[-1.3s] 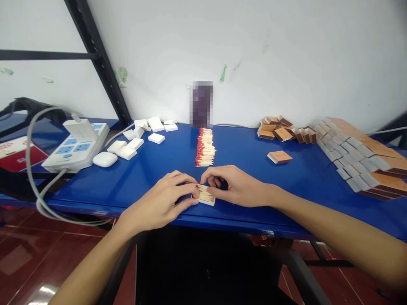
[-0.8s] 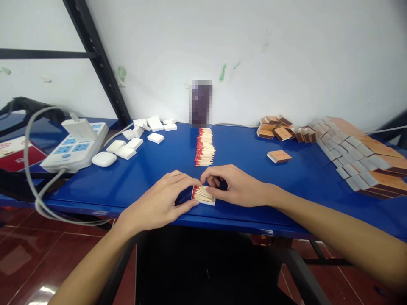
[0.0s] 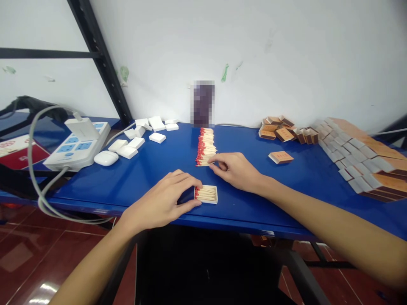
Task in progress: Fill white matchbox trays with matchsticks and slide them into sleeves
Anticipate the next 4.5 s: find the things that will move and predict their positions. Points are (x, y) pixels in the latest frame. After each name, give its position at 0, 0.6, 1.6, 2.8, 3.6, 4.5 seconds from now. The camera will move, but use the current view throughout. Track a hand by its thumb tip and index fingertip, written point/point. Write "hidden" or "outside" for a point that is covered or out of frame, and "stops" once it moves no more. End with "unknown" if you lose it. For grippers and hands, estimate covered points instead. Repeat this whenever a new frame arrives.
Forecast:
right hand: (213, 166)/(210, 166) (212, 171)/(209, 172) (212, 166)/(207, 168) (212, 168)/(207, 170) (211, 171)/(206, 169) (211, 177)/(213, 180)

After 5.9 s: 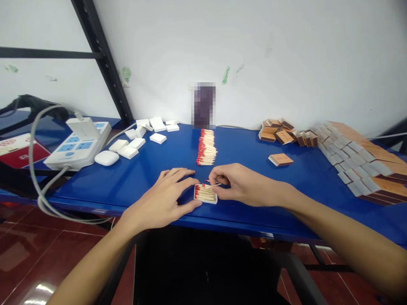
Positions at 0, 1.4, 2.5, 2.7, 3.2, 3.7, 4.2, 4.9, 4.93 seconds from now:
white matchbox tray: (205, 194) (206, 193) (204, 193) (204, 193) (204, 194) (204, 193) (203, 193) (193, 214) (197, 216)
orange matchbox sleeve: (280, 159) (280, 159) (280, 159) (280, 159) (277, 161) (238, 191) (225, 191) (204, 215) (208, 215)
left hand: (201, 202)/(201, 187) (196, 203)/(210, 202) (197, 201)/(206, 191) (198, 204)/(201, 192) (197, 201)/(209, 193) (198, 202)/(211, 187) (197, 203)/(209, 183) (202, 232)/(193, 192) (202, 231)/(193, 191)
right hand: (214, 189)/(219, 192) (221, 179)/(222, 182) (212, 196)/(213, 198) (209, 196)/(212, 198) (264, 163)/(254, 152) (241, 196)/(220, 178) (219, 201)/(207, 181) (202, 231)/(194, 216) (204, 230)/(196, 216)

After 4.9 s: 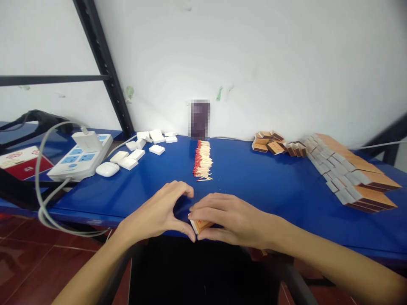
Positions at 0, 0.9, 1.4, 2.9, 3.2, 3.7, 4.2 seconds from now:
orange matchbox sleeve: (203, 224) (403, 193) (384, 193) stops
white matchbox tray: (157, 149) (157, 149) (157, 149) (157, 149) (159, 149) (185, 187) (206, 206)
orange matchbox sleeve: (260, 147) (260, 147) (260, 147) (260, 147) (256, 150) (252, 163) (252, 163)
left hand: (198, 241)/(191, 201) (193, 215)/(192, 197) (192, 214)/(194, 198) (213, 210)/(224, 191) (161, 150)/(166, 145) (185, 189)/(194, 182) (205, 215)/(215, 202)
right hand: (200, 239)/(193, 225) (386, 195)/(389, 190) (371, 190)/(379, 186) (269, 154)/(263, 144) (254, 156)/(247, 149) (218, 182)/(216, 177) (207, 179)/(205, 173)

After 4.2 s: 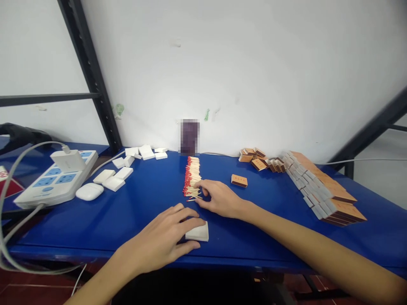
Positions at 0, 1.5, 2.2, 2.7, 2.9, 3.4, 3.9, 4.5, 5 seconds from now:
white matchbox tray: (197, 231) (200, 249) (198, 248) (197, 241) (196, 240) (195, 237) (195, 234) stops
left hand: (196, 242)/(206, 225) (194, 271)/(192, 240) (192, 261)/(193, 235) (191, 259)/(187, 228) (190, 253)/(187, 232) (191, 248)/(186, 231) (189, 248)/(184, 231) (189, 246)/(184, 228) (186, 244)/(183, 214)
right hand: (198, 199)/(196, 192) (201, 212)/(204, 216) (202, 208)/(202, 212) (201, 210)/(195, 213) (201, 210)/(196, 215) (201, 210)/(198, 215) (200, 213)/(199, 216) (200, 211)/(199, 216) (203, 212)/(191, 215)

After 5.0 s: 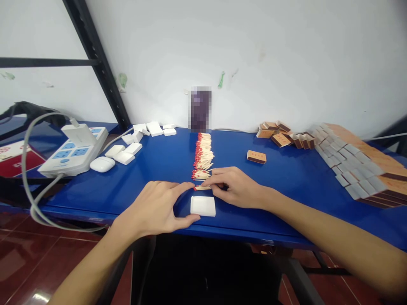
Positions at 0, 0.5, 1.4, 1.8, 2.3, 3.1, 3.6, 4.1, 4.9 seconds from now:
left hand: (196, 215)/(192, 188) (197, 214)/(194, 184) (197, 214)/(195, 181) (198, 214)/(193, 183) (198, 214)/(195, 184) (197, 214)/(194, 182) (197, 214)/(195, 182) (197, 213)/(201, 191) (196, 214)/(192, 199)
right hand: (213, 186)/(201, 189) (214, 185)/(200, 187) (215, 182)/(205, 187) (214, 183)/(206, 188) (214, 181)/(203, 187) (214, 180)/(205, 185) (213, 180)/(205, 183) (209, 183)/(204, 185) (202, 189)/(203, 192)

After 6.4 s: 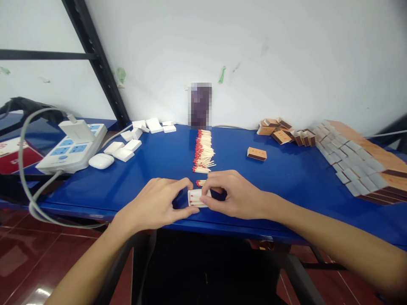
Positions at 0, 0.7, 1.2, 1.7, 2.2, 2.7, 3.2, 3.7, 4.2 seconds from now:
small bunch of red-tipped matchsticks: (198, 198) (201, 206) (201, 204) (198, 203) (200, 198) (198, 196) (198, 198) (200, 203) (201, 202)
small bunch of red-tipped matchsticks: (202, 182) (204, 184) (204, 184) (199, 199) (200, 195) (198, 194) (198, 196) (200, 200) (201, 200)
left hand: (198, 208)/(190, 194) (198, 211)/(190, 196) (198, 211)/(190, 196) (198, 209)/(189, 196) (195, 204)/(190, 191) (196, 199)/(189, 188) (198, 202)/(189, 192) (198, 211)/(193, 192) (198, 209)/(193, 193)
right hand: (202, 196)/(206, 199) (208, 184)/(211, 186) (211, 186)/(212, 187) (205, 199)/(207, 201) (210, 182)/(207, 188) (209, 194)/(207, 195) (207, 200)/(201, 200) (213, 177)/(204, 172) (212, 170)/(204, 165)

